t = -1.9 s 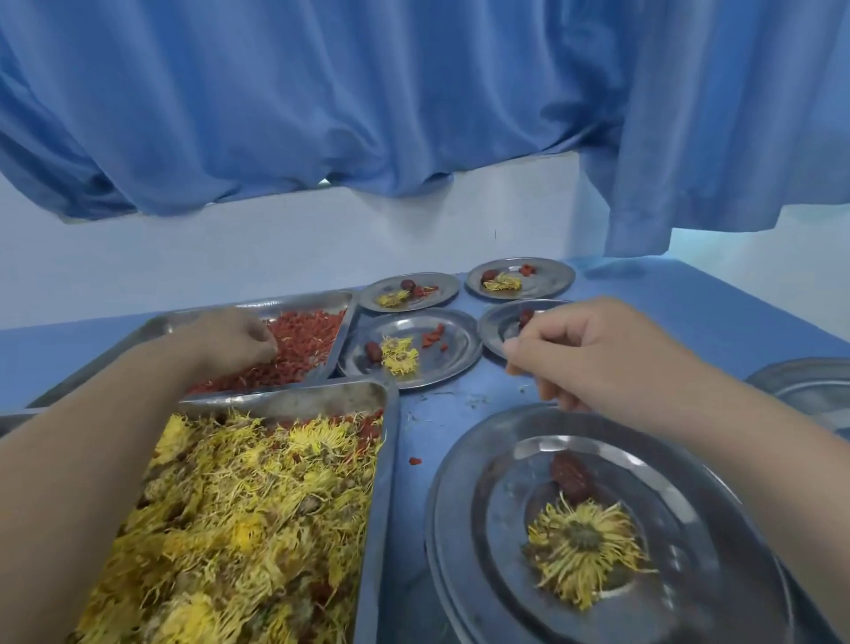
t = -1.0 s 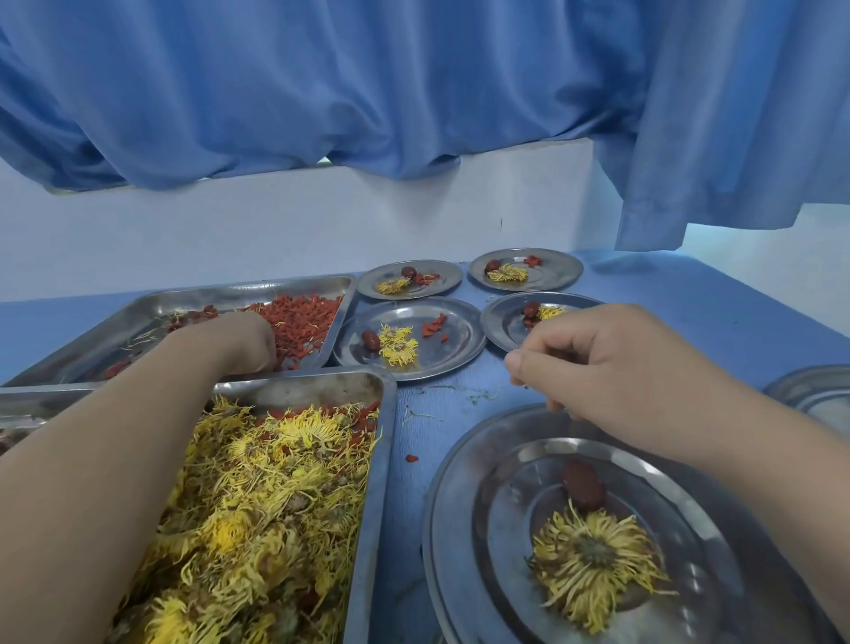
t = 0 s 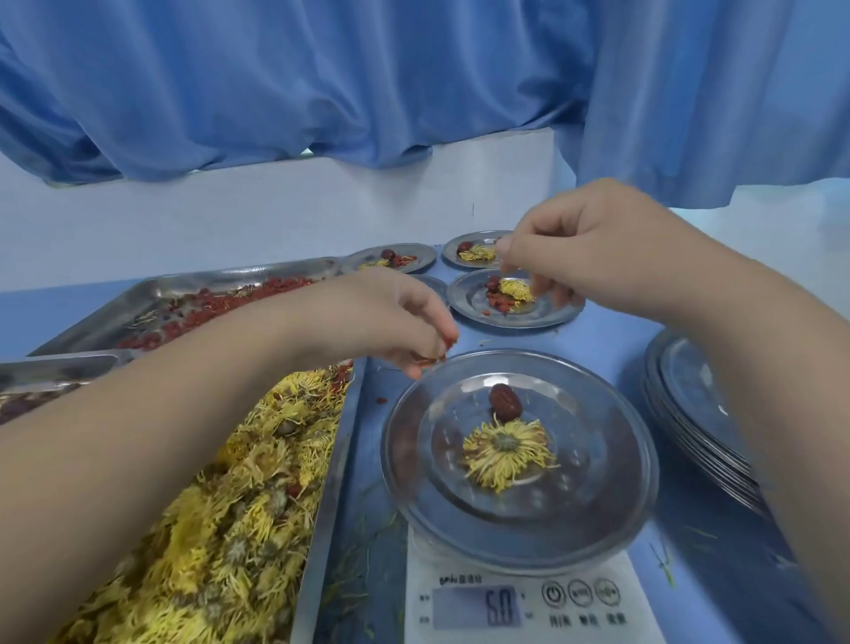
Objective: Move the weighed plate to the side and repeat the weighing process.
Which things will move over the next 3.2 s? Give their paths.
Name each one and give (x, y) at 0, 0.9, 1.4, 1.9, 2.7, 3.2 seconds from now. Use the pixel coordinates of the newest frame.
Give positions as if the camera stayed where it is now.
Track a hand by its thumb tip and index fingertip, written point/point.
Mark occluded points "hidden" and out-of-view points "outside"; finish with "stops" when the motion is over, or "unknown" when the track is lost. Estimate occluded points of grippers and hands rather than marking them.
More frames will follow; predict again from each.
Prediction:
round steel plate: (518, 454) (518, 454) (518, 454) (518, 454) (513, 450) (573, 358)
pinch of red goji berries: (436, 353) (456, 402) (455, 410) (455, 410) (455, 410) (493, 328)
left hand: (439, 348)/(452, 342) (453, 379)/(463, 359) (461, 392)/(469, 369) (421, 343)/(430, 336) (373, 367)/(394, 358) (407, 298)/(430, 300)
right hand: (498, 240)/(509, 271) (656, 479)/(703, 529) (660, 503)/(727, 555) (658, 490)/(730, 568) (629, 473)/(643, 479) (700, 371)/(734, 360)

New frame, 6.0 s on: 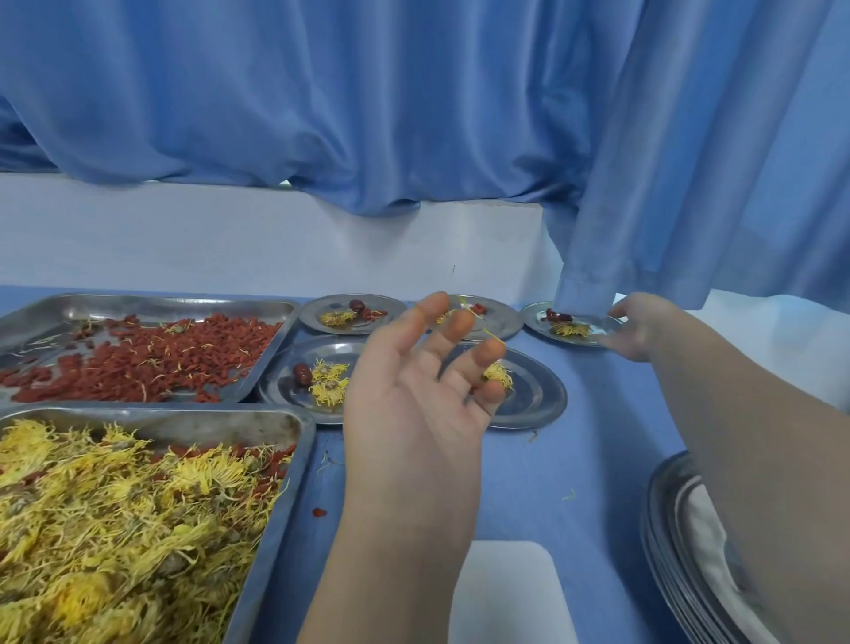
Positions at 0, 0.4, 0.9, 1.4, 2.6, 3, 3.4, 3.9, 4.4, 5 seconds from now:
round steel plate: (724, 544) (724, 544) (724, 544) (724, 544) (802, 538) (829, 578) outside (818, 552) (489, 642) (463, 643)
left hand: (438, 313)/(465, 293) (554, 291)/(572, 279) (543, 428)/(585, 419) outside outside outside outside outside outside outside
right hand: (611, 311)/(613, 310) (664, 315)/(644, 320) (787, 479)/(744, 450) outside (817, 625)/outside outside outside outside/(794, 632) outside outside

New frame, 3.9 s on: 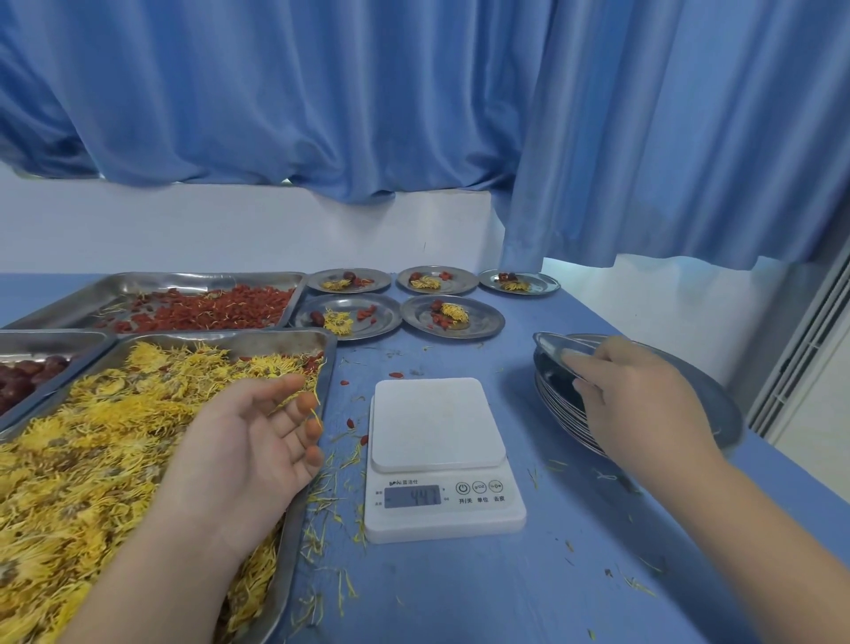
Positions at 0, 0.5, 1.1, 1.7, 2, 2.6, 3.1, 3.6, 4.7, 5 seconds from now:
round steel plate: (611, 361) (441, 392) (430, 402) (435, 406) stops
yellow dried chrysanthemum: hidden hidden hidden hidden hidden hidden hidden hidden (204, 409) (185, 415)
left hand: (297, 386)/(308, 377) (284, 379)/(298, 376) (284, 376)/(299, 375) (299, 384)/(313, 381) (304, 389)/(320, 385) (310, 391)/(322, 388) (132, 379)/(128, 367) (210, 397)/(212, 382) (198, 423)/(221, 393) (158, 432)/(205, 394)
right hand: (600, 390)/(580, 379) (484, 414)/(465, 415) (462, 442)/(456, 437) (495, 539)/(492, 500) (503, 543)/(489, 491) (495, 540)/(498, 500) (484, 537)/(495, 495) (484, 424)/(522, 467) (496, 439)/(543, 481) (492, 445)/(535, 481)

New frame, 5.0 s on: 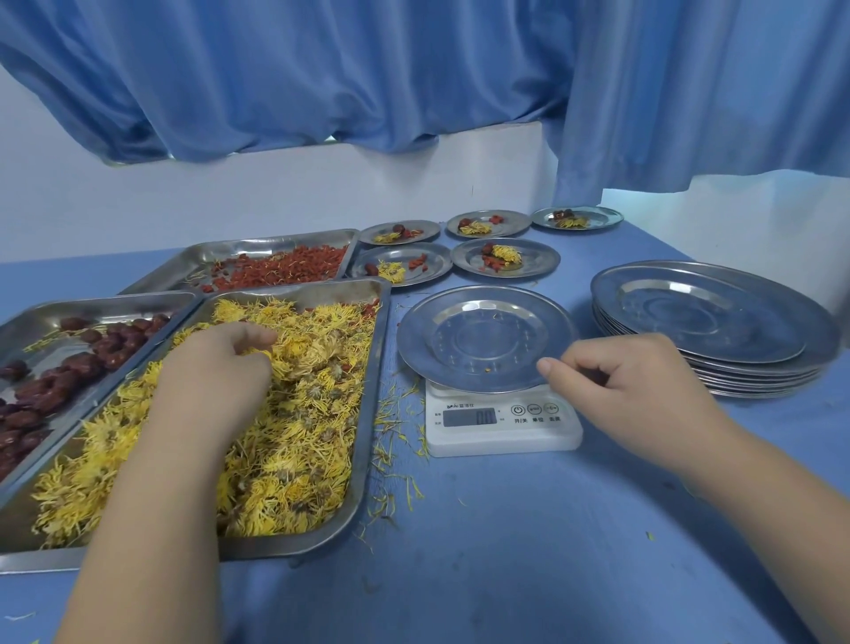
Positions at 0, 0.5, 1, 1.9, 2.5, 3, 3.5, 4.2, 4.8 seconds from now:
yellow dried chrysanthemum: (266, 351) (412, 295) (457, 340) stops
dried red date: hidden hidden hidden hidden hidden (117, 331) (390, 308) (431, 336) (431, 336)
left hand: (246, 363)/(279, 332) (400, 291)/(419, 265) (453, 315)/(467, 304) (104, 321)/(117, 326) (107, 359)/(134, 350) (124, 337)/(117, 329) (393, 317)/(406, 302) (340, 258)/(340, 254) (290, 262)/(283, 272)
right hand: (545, 364)/(590, 399) (550, 357)/(599, 392) (545, 362)/(593, 398) (387, 396)/(432, 428) (389, 407)/(442, 438) (394, 400)/(441, 433) (460, 338)/(503, 382) (448, 224)/(476, 267) (449, 253)/(484, 275)

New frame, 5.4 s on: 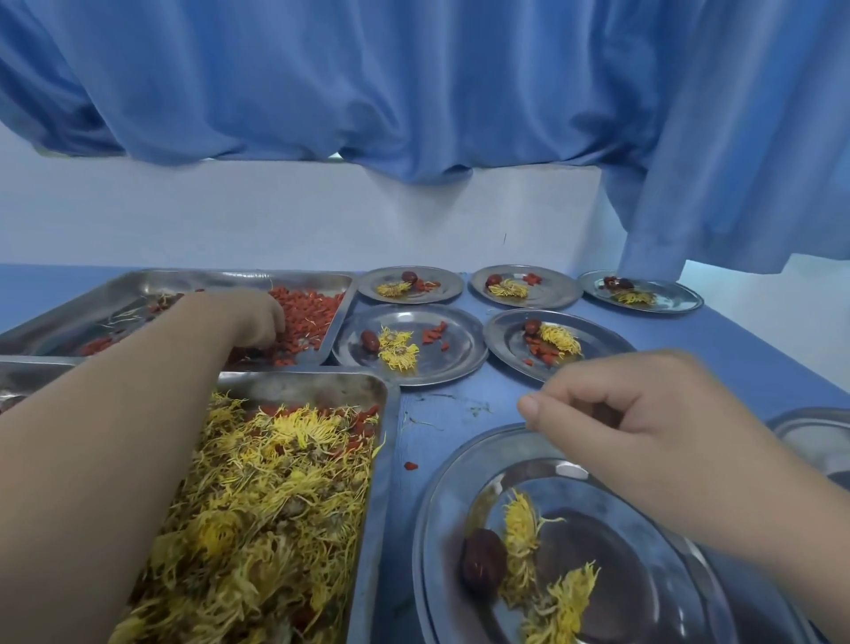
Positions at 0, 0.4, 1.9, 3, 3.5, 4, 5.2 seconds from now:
round steel plate: (598, 564) (598, 564) (598, 564) (598, 564) (598, 564) (598, 564) (651, 561)
yellow dried chrysanthemum: (542, 575) (542, 575) (542, 575) (542, 575) (542, 575) (542, 575) (579, 547)
dried red date: (483, 562) (483, 562) (483, 562) (483, 562) hidden hidden (530, 546)
pinch of red goji berries: hidden hidden (279, 316) (669, 552) (667, 581) (669, 612) (695, 560)
left hand: (262, 335)/(282, 337) (260, 343)/(270, 339) (282, 319)/(282, 310) (658, 456)/(677, 443) (605, 502)/(680, 492) (665, 477)/(693, 455) (507, 472)/(528, 436)
right hand: (521, 404)/(567, 449) (527, 401)/(583, 448) (563, 370)/(649, 406) outside outside outside outside

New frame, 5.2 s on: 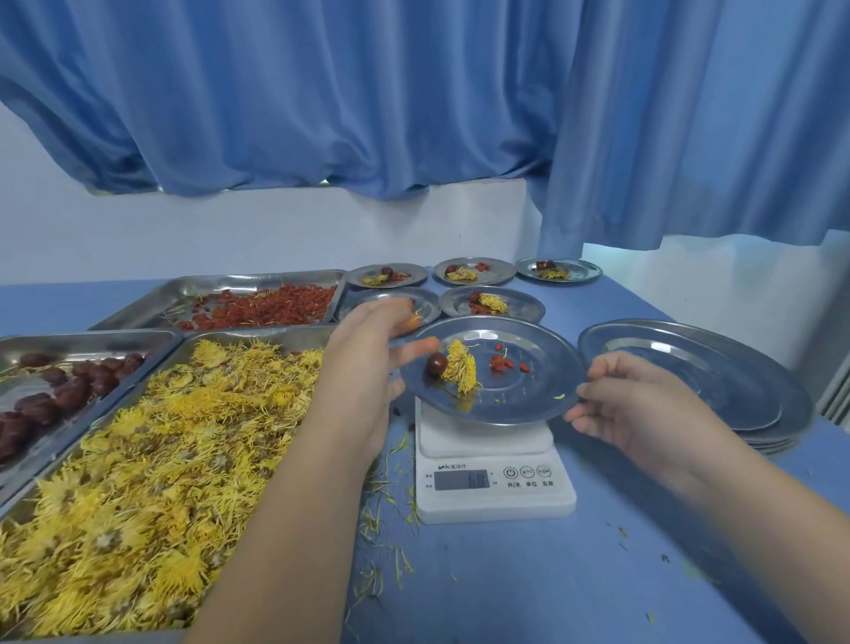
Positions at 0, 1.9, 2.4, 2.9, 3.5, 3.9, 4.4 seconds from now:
round steel plate: (491, 369) (586, 303) stops
round steel plate: (684, 376) (684, 376) (684, 376) (670, 366) (627, 345) (501, 380) (479, 400)
yellow dried chrysanthemum: (460, 367) (565, 302) stops
dried red date: (436, 365) (553, 301) stops
pinch of red goji berries: (505, 361) (594, 305) stops
left hand: (407, 306)/(419, 299) (500, 253)/(505, 240) (509, 234)/(519, 227) (440, 277)/(452, 273) (343, 344)/(352, 333) (344, 344)/(352, 336) (349, 349)/(358, 340)
right hand: (575, 390)/(587, 378) (633, 300)/(636, 301) (612, 285)/(607, 287) (627, 384)/(660, 413) (649, 378)/(619, 370) (535, 407)/(519, 410) (507, 446)/(505, 432)

